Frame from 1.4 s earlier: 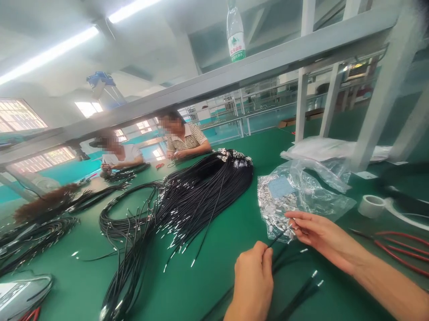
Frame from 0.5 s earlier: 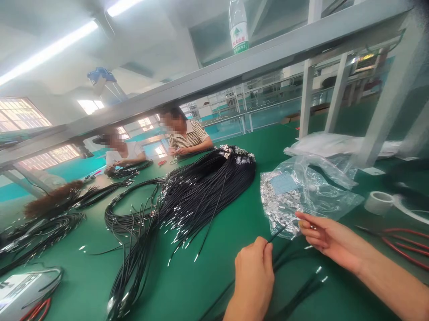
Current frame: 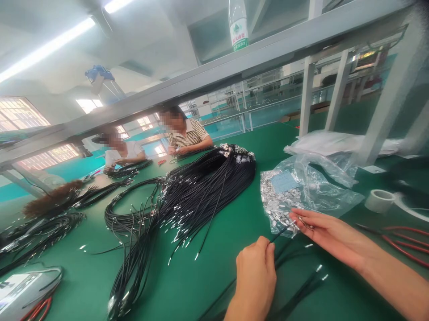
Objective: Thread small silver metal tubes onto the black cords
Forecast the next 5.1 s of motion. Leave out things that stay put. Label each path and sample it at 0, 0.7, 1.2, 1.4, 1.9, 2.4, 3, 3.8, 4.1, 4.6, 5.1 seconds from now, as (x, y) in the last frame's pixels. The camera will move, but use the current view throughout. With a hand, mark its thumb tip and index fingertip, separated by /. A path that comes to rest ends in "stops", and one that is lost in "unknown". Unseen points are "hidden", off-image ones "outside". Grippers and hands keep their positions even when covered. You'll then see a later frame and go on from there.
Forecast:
handful of small silver tubes: (302, 222) (302, 224) (301, 225) (307, 225) (305, 233) (301, 227) (302, 234) (302, 234) (307, 236) (312, 236) (304, 224)
right hand: (300, 221)/(294, 209) (297, 222)/(293, 212) (296, 222)/(291, 215) (297, 217)/(292, 211) (291, 220)/(285, 222) (293, 212)/(290, 221) (290, 217)/(286, 221) (291, 227)/(287, 217) (291, 221)/(287, 217) (294, 219)/(299, 223) (295, 208)/(298, 217)

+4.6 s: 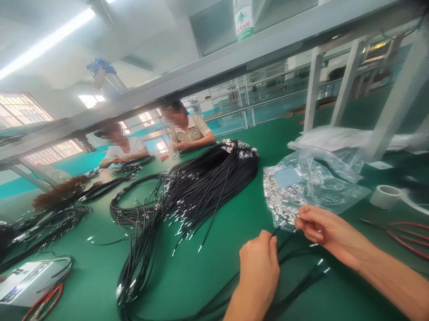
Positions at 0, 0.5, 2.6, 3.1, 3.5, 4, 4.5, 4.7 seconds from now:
black cord: (224, 289) (225, 287) (210, 308) (209, 312) (223, 297) (227, 293) (225, 295) (222, 298)
handful of small silver tubes: (315, 229) (307, 218) hidden hidden hidden (299, 215) (301, 226) (304, 228)
left hand: (270, 239)/(274, 248) (272, 240)/(276, 251) (283, 243)/(291, 255) (282, 245)/(291, 257) (275, 241)/(282, 258) (275, 240)/(283, 255) (278, 244)/(285, 259) (281, 248)/(288, 256)
right hand: (297, 213)/(302, 217) (298, 202)/(301, 211) unknown

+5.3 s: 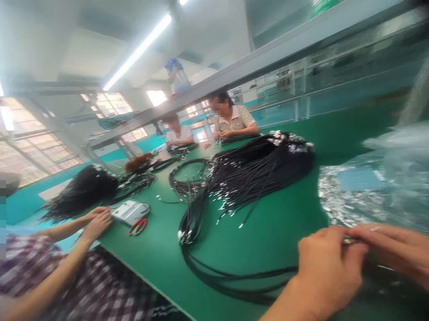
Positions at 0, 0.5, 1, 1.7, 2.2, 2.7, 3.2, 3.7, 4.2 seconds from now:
black cord: (255, 276) (228, 257) (234, 241) stops
handful of small silver tubes: hidden hidden (405, 232) (357, 221) (360, 221) (368, 221) (366, 223) (355, 223) (357, 222)
small silver tube: (347, 241) (299, 226) (267, 216) stops
left hand: (365, 247)/(362, 242) (297, 238)/(295, 246) (327, 254)/(324, 253) (316, 228)/(325, 232) (322, 233)/(330, 239) (324, 235)/(332, 242) (326, 237)/(335, 245) (328, 237)/(338, 250) (328, 232)/(340, 241)

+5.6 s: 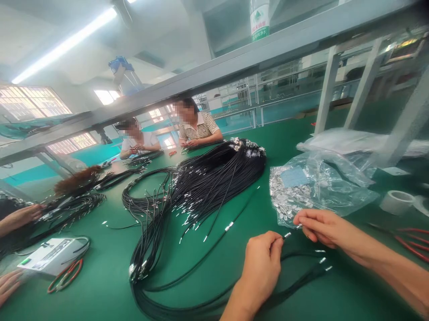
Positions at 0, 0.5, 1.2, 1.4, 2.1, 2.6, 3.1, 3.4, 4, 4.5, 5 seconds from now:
black cord: (220, 293) (219, 294) (218, 274) (206, 254) (199, 255) stops
black cord: hidden hidden hidden hidden (221, 310) (226, 301) (227, 302) (225, 303) (226, 304) (224, 307) (223, 309)
handful of small silver tubes: (301, 226) (298, 230) hidden hidden (311, 217) (305, 234) (301, 234) (300, 232) (302, 221) (297, 226) (307, 233)
small silver tube: (288, 235) (291, 239) hidden hidden (220, 224) stops
left hand: (281, 239)/(292, 251) (283, 243)/(290, 246) (291, 237)/(291, 245) (242, 232)/(245, 238) (278, 229)/(283, 239) (294, 241)/(303, 231) (289, 236)/(293, 234) (284, 231)/(286, 233) (278, 231)/(287, 241) (280, 235)/(290, 242) (289, 243)/(288, 230)
right hand: (295, 216)/(294, 226) (288, 224)/(290, 234) (301, 213)/(318, 232) (299, 208)/(312, 227) (310, 220)/(306, 203) (297, 233)/(287, 219) (289, 227)/(282, 224) (286, 225)/(287, 229) (293, 215)/(293, 218) (290, 223)/(290, 226) (289, 215)/(289, 223)

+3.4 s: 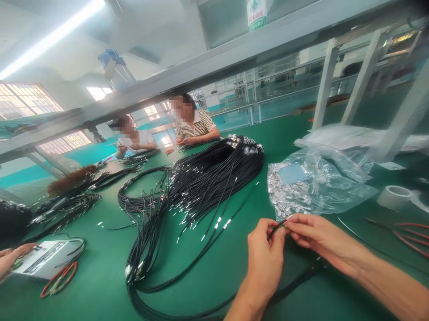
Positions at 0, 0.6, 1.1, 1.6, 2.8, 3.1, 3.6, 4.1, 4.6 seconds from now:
black cord: (223, 304) (224, 305) (223, 308) (221, 309) (222, 311) (221, 313) (221, 313) (220, 315) (219, 317)
handful of small silver tubes: (298, 230) (300, 219) (296, 224) (305, 230) (296, 226) (297, 225) (295, 233) (288, 230) (289, 225)
small silver tube: hidden hidden hidden (286, 232) (281, 231) (282, 232) (286, 235) (282, 233) (258, 229)
left hand: (282, 229)/(284, 231) (276, 229)/(285, 238) (279, 233)/(289, 239) (287, 241)/(286, 228) (280, 234)/(288, 241) (279, 233)/(287, 242) (283, 238)/(290, 248) (282, 235)/(288, 246) (293, 233)/(297, 229)
right hand: (285, 223)/(285, 227) (292, 213)/(291, 215) (289, 221)/(288, 223) (287, 212)/(287, 221) (292, 218)/(287, 217) (293, 219)/(287, 218) (289, 225)/(283, 224) (284, 220)/(277, 218) (286, 220)/(286, 227)

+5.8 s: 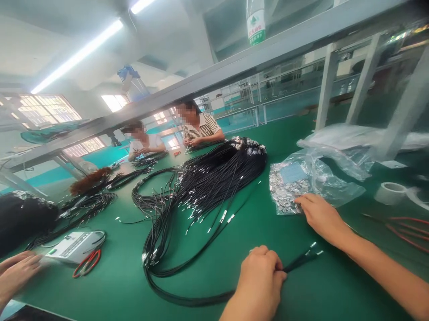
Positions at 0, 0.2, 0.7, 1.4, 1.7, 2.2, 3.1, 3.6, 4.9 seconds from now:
black cord: (221, 295) (216, 285) (216, 267) (222, 261) (223, 260) (222, 262) (226, 261) (228, 261) (223, 264)
small silver tube: hidden hidden hidden (295, 210) (297, 212) (297, 215) (286, 223) (276, 219) (282, 227)
left hand: (284, 281)/(287, 281) (269, 245)/(274, 247) (263, 219)/(269, 219) (273, 225)/(279, 228) (276, 227)/(281, 233) (276, 229)/(282, 234) (279, 234)/(282, 224) (271, 220)/(278, 230) (282, 231)/(289, 231)
right hand: (303, 205)/(294, 207) (298, 201)/(291, 202) (282, 202)/(279, 203) (298, 211)/(294, 207) (300, 209)/(294, 204) (298, 206)/(296, 213) (284, 218)/(288, 228) (298, 217)/(294, 214) (292, 211)/(294, 220)

